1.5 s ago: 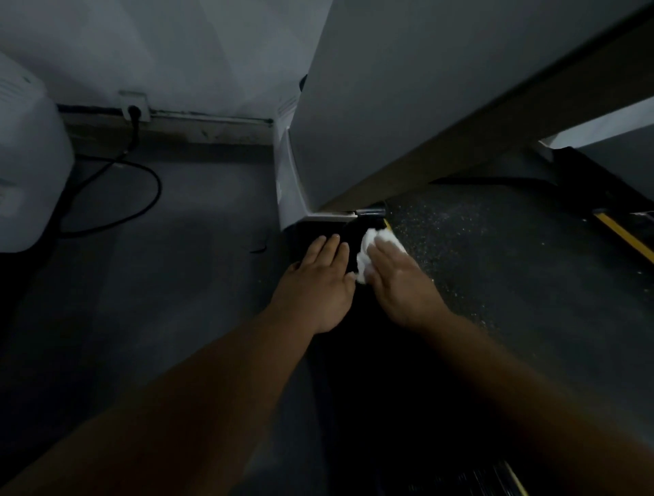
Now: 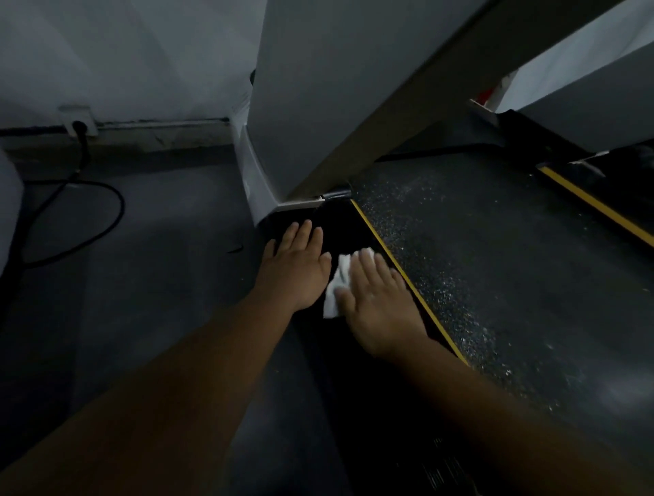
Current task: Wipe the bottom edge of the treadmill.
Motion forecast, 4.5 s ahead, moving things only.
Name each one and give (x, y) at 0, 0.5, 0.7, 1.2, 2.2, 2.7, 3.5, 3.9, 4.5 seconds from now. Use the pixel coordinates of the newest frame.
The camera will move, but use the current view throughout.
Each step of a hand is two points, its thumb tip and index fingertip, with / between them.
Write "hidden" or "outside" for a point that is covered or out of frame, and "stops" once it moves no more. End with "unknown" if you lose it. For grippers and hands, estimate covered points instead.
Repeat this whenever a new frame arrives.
white wet wipe: (345, 280) (367, 284) (362, 266) (365, 265) (379, 271) (362, 248) (409, 340) (474, 475) hidden
left hand: (325, 249)/(316, 223) (323, 246)/(315, 220) (323, 246)/(315, 220) (343, 262)/(335, 233) (339, 257)/(334, 228) (339, 258)/(334, 228) (371, 334)/(374, 292) (410, 466)/(410, 407) unknown
right hand: (342, 281)/(356, 248) (361, 298)/(370, 276) (347, 269)/(357, 258) (358, 279)/(364, 267) (371, 280)/(376, 281) (355, 261)/(360, 246) (387, 360)/(393, 324) outside/(445, 446) unknown

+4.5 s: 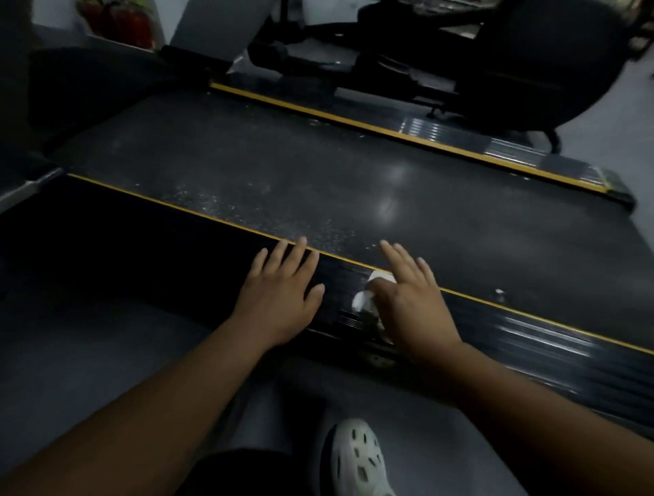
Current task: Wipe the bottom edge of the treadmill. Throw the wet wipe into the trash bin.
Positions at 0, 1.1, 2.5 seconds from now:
white wet wipe: (372, 292) outside outside
left hand: (322, 283)/(315, 246) outside outside
right hand: (377, 304)/(371, 298) outside outside

